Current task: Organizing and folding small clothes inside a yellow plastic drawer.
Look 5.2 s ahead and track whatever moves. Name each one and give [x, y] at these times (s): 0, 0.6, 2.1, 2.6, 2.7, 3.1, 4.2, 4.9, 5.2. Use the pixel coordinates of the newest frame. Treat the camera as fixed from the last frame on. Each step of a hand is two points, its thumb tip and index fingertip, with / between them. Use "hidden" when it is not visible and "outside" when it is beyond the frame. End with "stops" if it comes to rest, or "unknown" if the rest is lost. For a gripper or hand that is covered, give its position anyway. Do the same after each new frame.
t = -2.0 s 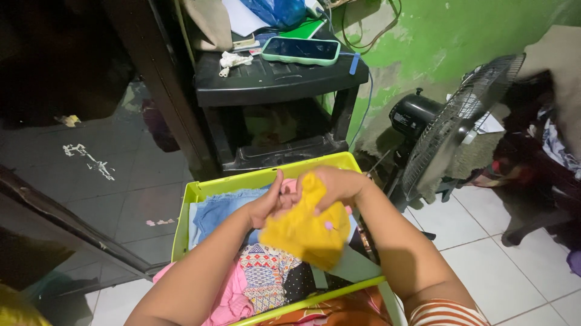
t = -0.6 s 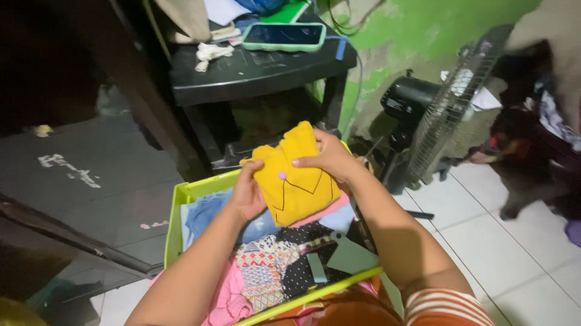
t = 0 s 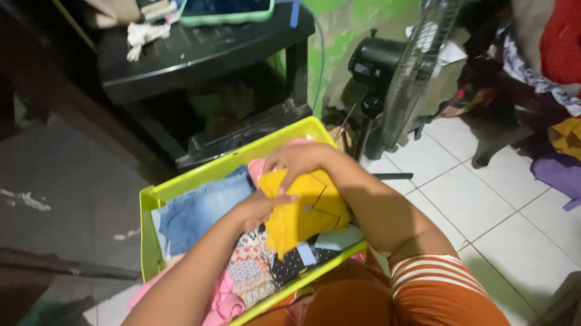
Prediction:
folded yellow garment with pompoms: [301, 208] [256, 184] [311, 244] stops
folded pink bunny garment: [260, 168] [260, 168] [260, 168] [260, 168] [260, 168] [260, 168] [277, 177] stops
left hand: [289, 196]/[290, 189] [241, 172]/[261, 161] [295, 227]/[296, 204] [297, 228]/[299, 206] [297, 227]/[299, 205] [297, 228]/[299, 205] [272, 195]/[249, 179] [270, 191]/[248, 173] [271, 188]/[246, 166]
right hand: [281, 189]/[265, 173] [287, 106]/[285, 106] [290, 192]/[277, 162] stops

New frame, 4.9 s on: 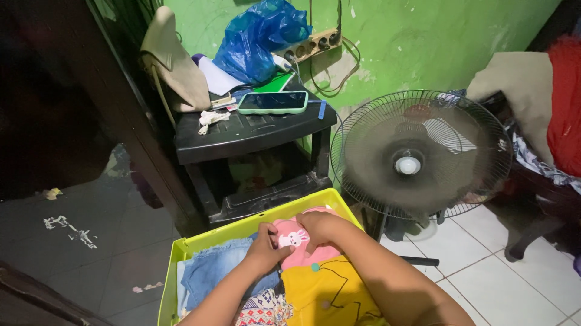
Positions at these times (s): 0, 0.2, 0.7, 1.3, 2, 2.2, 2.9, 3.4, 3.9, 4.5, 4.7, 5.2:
folded pink bunny garment: [301, 241] [302, 242] [301, 242] [304, 240] [306, 240] [305, 236] [285, 217] [280, 214] [288, 205] [305, 259] [302, 262] [282, 300]
left hand: [293, 252]/[275, 233] [295, 249]/[274, 226] [291, 243]/[271, 225] [294, 247]/[275, 228] [302, 257]/[285, 223] [295, 250]/[287, 225] [292, 238]/[285, 217] [279, 228]/[277, 213] [216, 205]/[274, 200] [276, 244]/[291, 238] [281, 253]/[291, 237] [271, 293]/[289, 284]
right hand: [312, 258]/[303, 227] [312, 258]/[303, 227] [311, 257]/[302, 227] [312, 253]/[293, 208] [313, 254]/[295, 219] [306, 241]/[299, 215] [285, 206]/[287, 191] [283, 218]/[284, 187] [305, 188]/[289, 191] [301, 245]/[283, 241] [297, 225]/[289, 234] [300, 261]/[296, 241]

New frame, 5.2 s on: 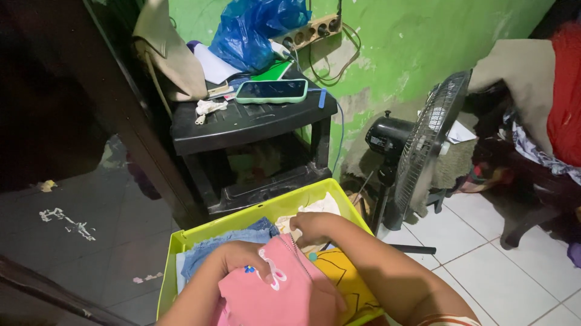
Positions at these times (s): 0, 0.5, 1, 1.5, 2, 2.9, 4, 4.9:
folded pink bunny garment: [280, 287] [281, 288] [281, 285] [278, 285] [277, 285] [258, 270] [253, 273] [253, 273]
left hand: [268, 280]/[286, 271] [269, 280]/[285, 272] [267, 279]/[284, 269] [264, 276]/[279, 271] [267, 276]/[284, 270] [244, 250]/[255, 242] [245, 251]/[246, 253] [246, 252]/[249, 255]

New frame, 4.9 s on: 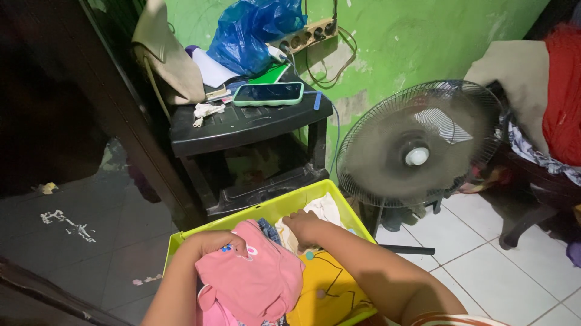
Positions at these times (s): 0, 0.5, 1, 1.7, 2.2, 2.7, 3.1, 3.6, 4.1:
folded pink bunny garment: [251, 273] [253, 274] [251, 270] [244, 252] [246, 252] [254, 225] [256, 225] [271, 212] [297, 232]
left hand: [244, 253]/[247, 255] [243, 253]/[246, 256] [238, 250]/[242, 252] [220, 234]/[225, 234] [224, 236]/[230, 234] [222, 218]/[239, 209] [226, 216]/[246, 205] [247, 212]/[258, 207] [281, 229]/[274, 220]
right hand: [303, 253]/[286, 224] [303, 254]/[286, 224] [303, 253]/[285, 223] [294, 246]/[276, 228] [300, 255]/[278, 232] [277, 229]/[272, 220] [285, 201]/[274, 199] [315, 160]/[286, 174] [315, 224]/[312, 188]

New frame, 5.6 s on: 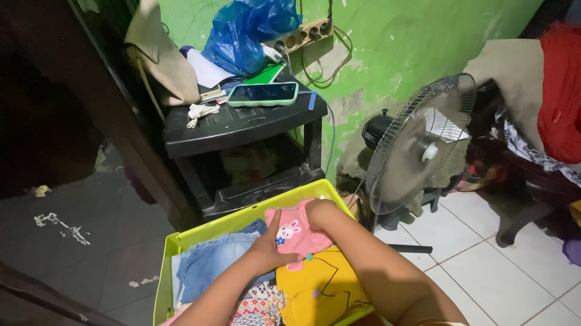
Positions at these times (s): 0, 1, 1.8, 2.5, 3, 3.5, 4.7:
left hand: [299, 259]/[275, 208] [300, 259]/[287, 211] [315, 288]/[313, 251] [297, 304]/[310, 255] [284, 316]/[317, 253] [287, 320]/[325, 253] [292, 288]/[327, 276]
right hand: [316, 231]/[316, 217] [318, 238]/[311, 227] [309, 239]/[311, 225] stops

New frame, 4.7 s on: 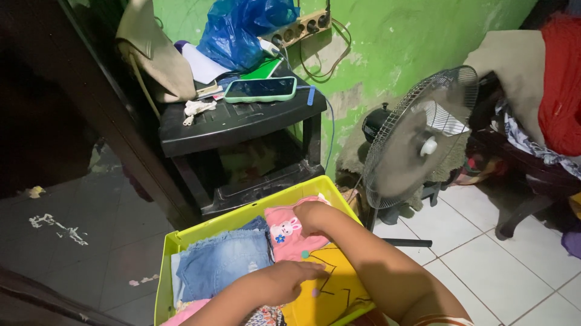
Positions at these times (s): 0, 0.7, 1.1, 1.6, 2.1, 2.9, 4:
folded yellow garment with pompoms: [327, 286] [327, 286] [325, 287] [323, 284] [285, 241] [268, 200] [285, 224]
left hand: [291, 288]/[326, 275] [316, 275]/[314, 250] [314, 282]/[313, 257] [309, 285]/[304, 267] [269, 229]/[276, 210] [213, 196]/[256, 186] [285, 230]/[288, 221]
right hand: [308, 238]/[307, 222] [307, 239]/[302, 219] [308, 237]/[303, 220] [302, 236]/[297, 216] [284, 181]/[266, 212] [290, 190]/[276, 179] [294, 202]/[299, 193]

